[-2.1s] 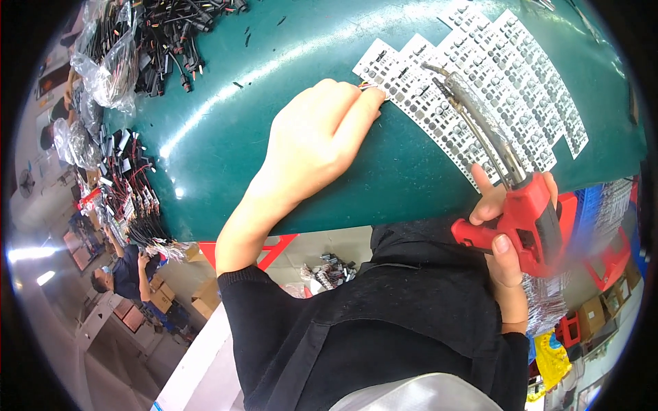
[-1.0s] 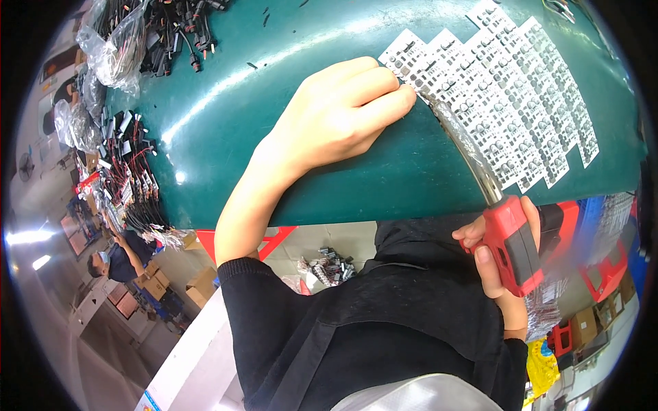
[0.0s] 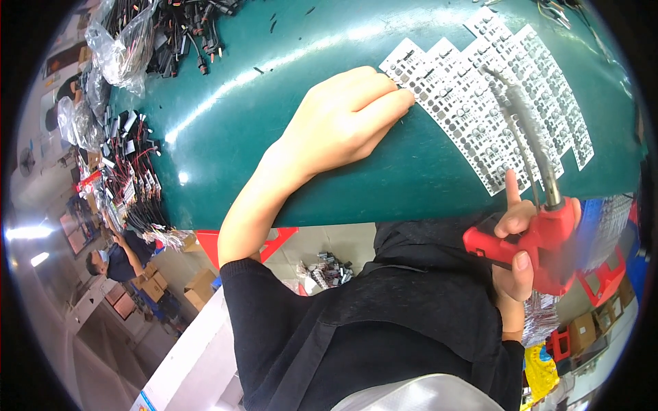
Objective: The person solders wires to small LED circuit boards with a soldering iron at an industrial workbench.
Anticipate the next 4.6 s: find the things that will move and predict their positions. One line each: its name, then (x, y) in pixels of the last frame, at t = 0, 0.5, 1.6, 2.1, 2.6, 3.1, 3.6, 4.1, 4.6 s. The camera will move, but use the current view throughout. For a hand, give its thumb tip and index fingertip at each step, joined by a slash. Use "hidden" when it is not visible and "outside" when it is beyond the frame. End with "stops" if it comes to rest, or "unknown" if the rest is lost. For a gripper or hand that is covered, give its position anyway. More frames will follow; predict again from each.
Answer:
red soldering gun: (550, 223) (546, 221) (502, 230) (553, 218) (547, 211) (542, 180) (537, 199) (530, 187) (543, 202)
short black connector cable: hidden hidden hidden hidden hidden (449, 237) (471, 237) (470, 230) (450, 165)
left hand: (396, 109)/(410, 98) (416, 120)/(424, 112) (411, 122)/(422, 114) (410, 127)/(417, 119) outside (413, 241)/(428, 228) (450, 231)/(466, 225) (463, 225)/(467, 219) (444, 177)/(437, 163)
right hand: (521, 262)/(573, 185) (520, 256)/(567, 184) (481, 259)/(520, 209) (530, 255)/(563, 180) (528, 249)/(560, 171) (495, 232)/(556, 154) (491, 239)/(555, 176) (486, 231)/(548, 165) (497, 243)/(563, 180)

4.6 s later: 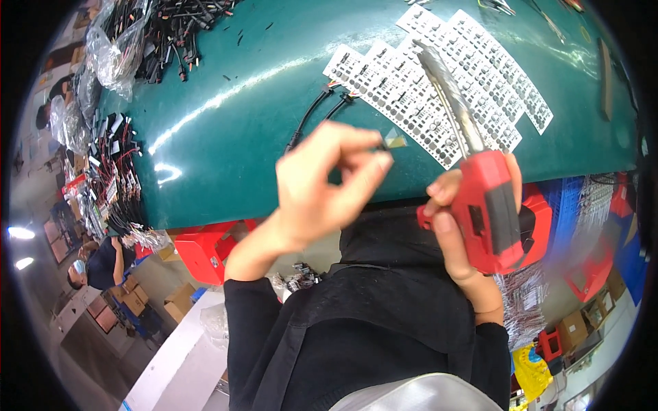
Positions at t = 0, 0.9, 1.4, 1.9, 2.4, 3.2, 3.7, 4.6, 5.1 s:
red soldering gun: (484, 173) (461, 190) (466, 191) (477, 195) (474, 201) (466, 200) (500, 199) (463, 207) (503, 208)
short black connector cable: (382, 146) (372, 110) (374, 110) (374, 109) (377, 108) (378, 111) stops
left hand: (379, 159)/(368, 144) (362, 116)/(348, 113) (362, 115)/(347, 113) (362, 114)/(349, 112) (364, 116)/(353, 110) stops
right hand: (440, 218)/(504, 150) (443, 224)/(467, 166) (446, 226)/(472, 165) (453, 229)/(487, 167) (453, 230)/(483, 174) (449, 227)/(474, 175) (478, 234)/(522, 163) (447, 228)/(468, 185) (475, 239)/(524, 172)

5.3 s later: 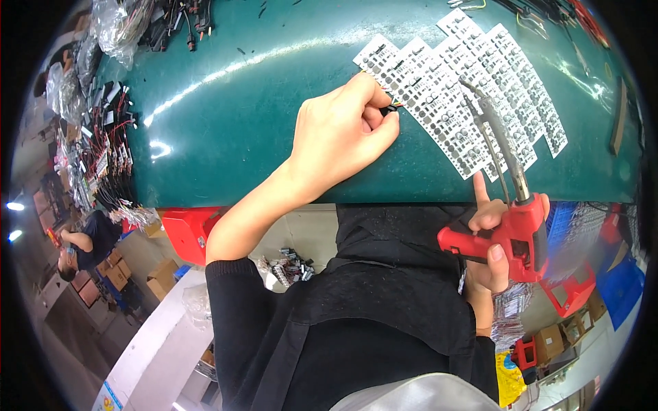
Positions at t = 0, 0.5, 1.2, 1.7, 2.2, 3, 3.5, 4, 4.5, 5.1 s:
red soldering gun: (522, 218) (516, 214) (505, 219) (468, 222) (484, 228) (514, 225) (525, 185) (541, 187) (535, 191) (532, 188)
short black connector cable: (389, 109) (392, 110) (396, 106) hidden hidden (359, 115) stops
short black connector cable: hidden hidden hidden hidden hidden hidden (410, 153) (471, 187) (468, 201) (463, 218)
left hand: (391, 115)/(377, 106) (377, 108)/(395, 91) (389, 111)/(401, 98) (378, 113)/(398, 104) (381, 112)/(404, 103) (202, 34)/(195, 30) (385, 169)/(431, 172) (472, 194)/(492, 180) (453, 210)/(481, 204) (453, 216)/(465, 201)
right hand: (500, 249)/(543, 183) (488, 251)/(532, 180) (473, 252)/(522, 190) (446, 242)/(473, 203) (454, 250)/(499, 204) (487, 247)/(534, 191) (463, 225)/(536, 157) (492, 216)/(549, 169) (487, 213)/(562, 185) (479, 223)/(545, 169)

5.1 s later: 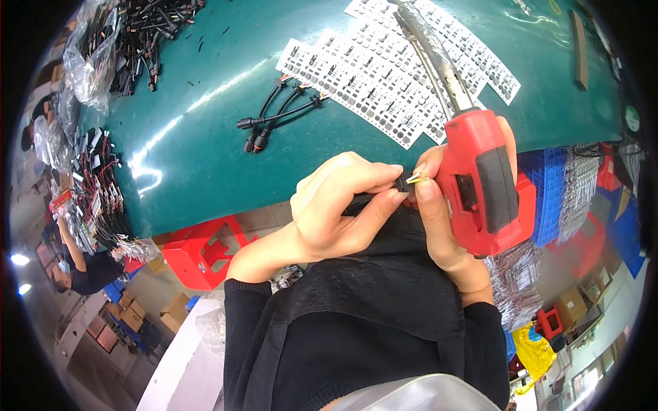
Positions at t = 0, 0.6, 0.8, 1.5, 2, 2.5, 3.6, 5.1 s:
red soldering gun: (472, 136) (459, 128) (461, 132) (445, 140) (454, 193) (438, 191) (476, 178) (445, 199)
short black connector cable: (401, 185) (387, 184) (391, 188) (368, 166) (324, 115) (324, 116) (325, 113) (327, 107)
left hand: (396, 187)/(393, 166) (384, 195)/(375, 168) (390, 193)/(383, 172) (368, 174)/(355, 152) (333, 115)/(325, 110) (332, 115)/(323, 110) (331, 114)/(321, 113) (328, 113)/(331, 102)
right hand: (419, 186)/(485, 112) (408, 182)/(463, 106) (409, 189)/(469, 104) (400, 196)/(457, 112) (433, 230)/(463, 161) (418, 221)/(437, 165) (454, 213)/(484, 140) (424, 226)/(448, 173)

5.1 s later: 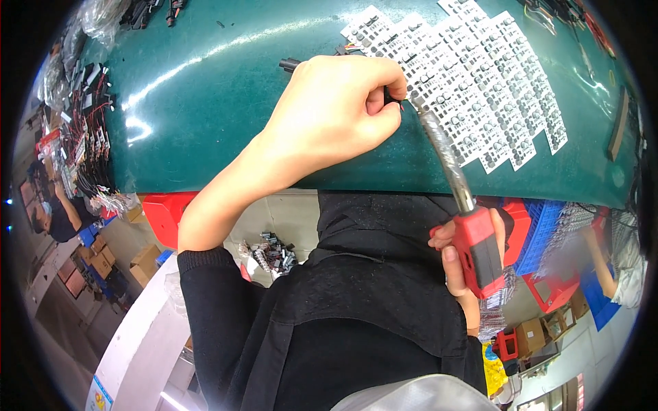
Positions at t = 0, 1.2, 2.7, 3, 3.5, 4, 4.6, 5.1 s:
red soldering gun: (473, 226) (522, 207) (477, 223) (516, 221) (531, 200) (532, 187) (537, 169) (538, 178)
short black connector cable: (389, 97) (390, 97) (402, 104) (402, 104) (393, 86) (393, 79) (381, 86) (378, 92)
left hand: (387, 104)/(394, 92) (387, 107)/(387, 93) (406, 103)/(399, 96) (405, 107)/(395, 103) (387, 96)/(394, 78) (387, 81)/(392, 72) (380, 91)/(394, 77) (401, 94)/(413, 85)
right hand: (445, 247)/(482, 201) (498, 246)/(531, 170) (452, 242)/(487, 202) (489, 254)/(532, 185) (506, 246)/(534, 155) (510, 237)/(531, 146) (514, 221)/(522, 141) (514, 230)/(527, 155)

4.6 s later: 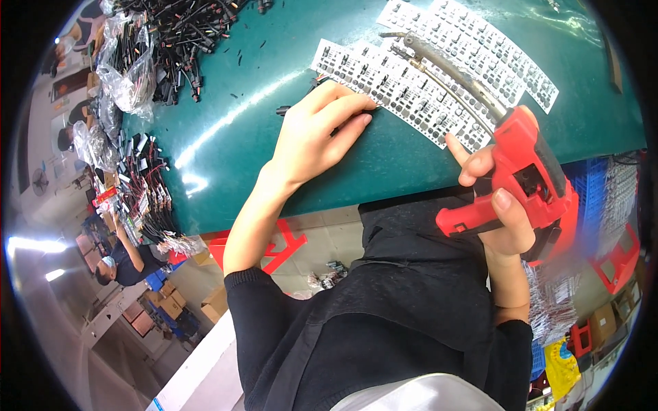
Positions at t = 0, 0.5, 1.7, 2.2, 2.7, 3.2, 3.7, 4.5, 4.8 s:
red soldering gun: (516, 136) (519, 144) (501, 217) (509, 202) (527, 196) (533, 209) (492, 197) (482, 188) (517, 205)
short black connector cable: (360, 113) (358, 119) (363, 120) (357, 129) (352, 137) stops
short black connector cable: hidden hidden hidden hidden hidden (250, 87) (437, 225) (416, 209) (364, 143)
left hand: (362, 117)/(368, 103) (380, 113)/(385, 103) (382, 113)/(386, 103) (379, 116)/(382, 104) (220, 44)/(224, 36) (232, 57)/(226, 44) (433, 234)/(437, 216) (429, 199)/(429, 196) (376, 133)/(378, 122)
right hand: (502, 195)/(498, 114) (505, 204)/(504, 126) (472, 244)/(512, 187) (480, 233)/(522, 169) (498, 226)/(532, 161) (497, 241)/(551, 174) (446, 230)/(504, 174) (441, 220)/(504, 172) (486, 241)/(534, 171)

